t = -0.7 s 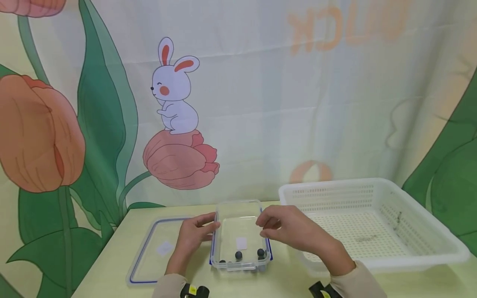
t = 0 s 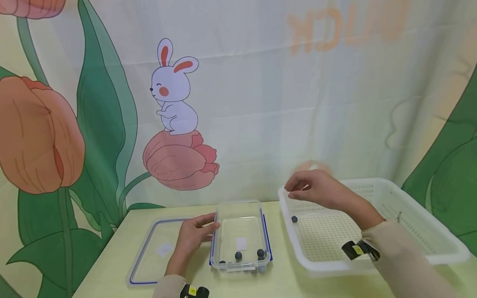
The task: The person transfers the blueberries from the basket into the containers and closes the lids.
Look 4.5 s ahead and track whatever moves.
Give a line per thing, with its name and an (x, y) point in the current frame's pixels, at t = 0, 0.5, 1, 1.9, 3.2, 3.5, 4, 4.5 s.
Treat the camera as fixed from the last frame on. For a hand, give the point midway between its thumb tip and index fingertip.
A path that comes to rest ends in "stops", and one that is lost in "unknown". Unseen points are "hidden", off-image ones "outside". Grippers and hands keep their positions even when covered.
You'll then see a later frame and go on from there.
dark blueberry: (294, 219) (294, 219) (294, 219) (296, 223) (288, 188) (281, 191) (268, 208) (261, 216)
right hand: (285, 192) (290, 196) (293, 209) (292, 218) (285, 186) (278, 190) (266, 203) (260, 212)

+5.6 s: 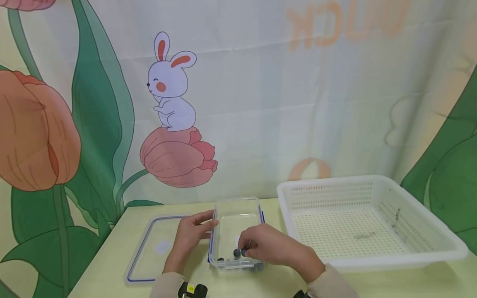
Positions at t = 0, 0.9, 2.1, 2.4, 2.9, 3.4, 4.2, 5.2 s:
dark blueberry: (244, 252) (235, 258) stops
clear lid with blue rim: (160, 248) (160, 248) (160, 248) (160, 248) (161, 248) (158, 252) (153, 239) (213, 203)
left hand: (218, 210) (218, 211) (185, 201) (163, 210) (145, 228) (147, 241) (141, 226) (189, 188)
right hand: (243, 245) (243, 245) (202, 224) (193, 223) (182, 232) (185, 241) (182, 225) (242, 192)

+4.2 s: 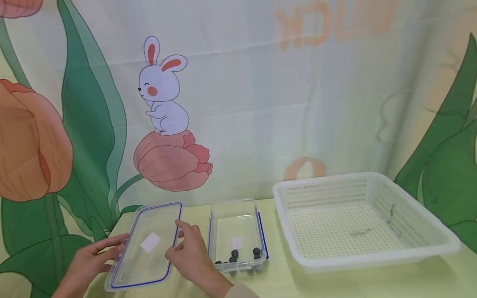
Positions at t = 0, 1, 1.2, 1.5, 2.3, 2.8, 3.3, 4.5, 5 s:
clear lid with blue rim: (149, 244) (208, 206) (217, 200) (219, 195) (225, 199) (229, 210) (232, 223) (219, 230) (214, 232)
clear container with blue latches: (236, 238) (236, 238) (236, 238) (236, 238) (236, 238) (236, 238) (236, 238) (221, 241) (214, 243)
left hand: (137, 231) (185, 191) (191, 188) (196, 190) (200, 192) (205, 198) (212, 211) (202, 217) (196, 219)
right hand: (178, 229) (238, 194) (247, 187) (251, 185) (250, 185) (252, 194) (252, 209) (240, 220) (237, 219)

